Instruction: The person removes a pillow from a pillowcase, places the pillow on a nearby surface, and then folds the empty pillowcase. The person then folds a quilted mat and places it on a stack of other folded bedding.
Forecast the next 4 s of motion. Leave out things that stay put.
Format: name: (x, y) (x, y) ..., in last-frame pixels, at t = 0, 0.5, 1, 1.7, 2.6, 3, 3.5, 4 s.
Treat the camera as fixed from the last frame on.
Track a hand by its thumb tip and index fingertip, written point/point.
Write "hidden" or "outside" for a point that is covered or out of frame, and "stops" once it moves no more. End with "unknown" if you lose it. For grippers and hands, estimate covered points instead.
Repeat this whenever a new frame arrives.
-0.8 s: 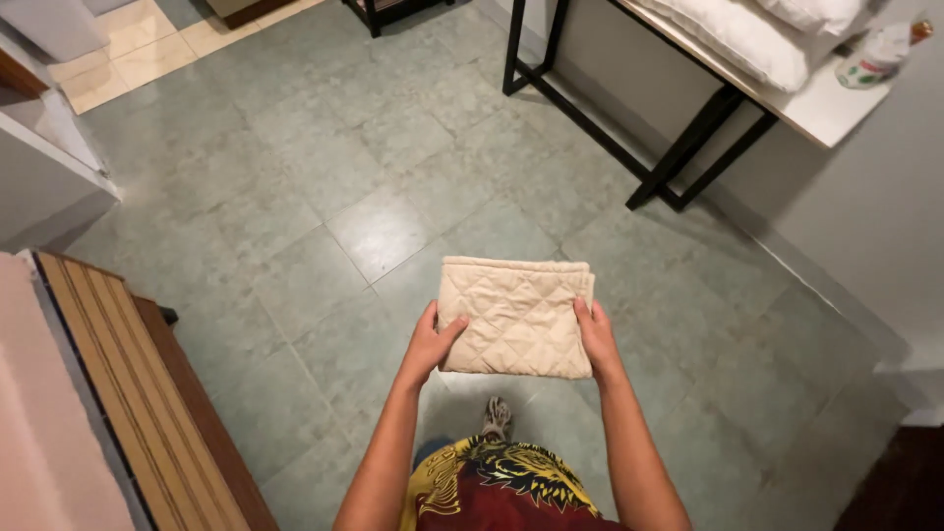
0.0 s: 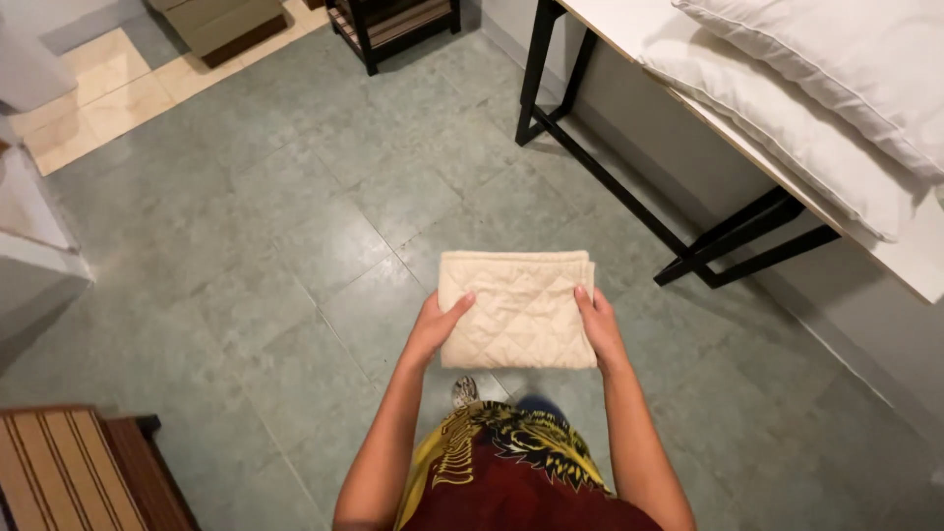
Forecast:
folded beige quilted mat: (518, 310) (527, 174) (554, 59) outside outside outside stops
left hand: (486, 296)/(473, 293) (500, 145)/(485, 158) (533, 28)/(512, 40) outside outside outside outside outside
right hand: (579, 290)/(575, 285) (577, 157)/(574, 163) (593, 38)/(592, 50) outside outside outside outside outside

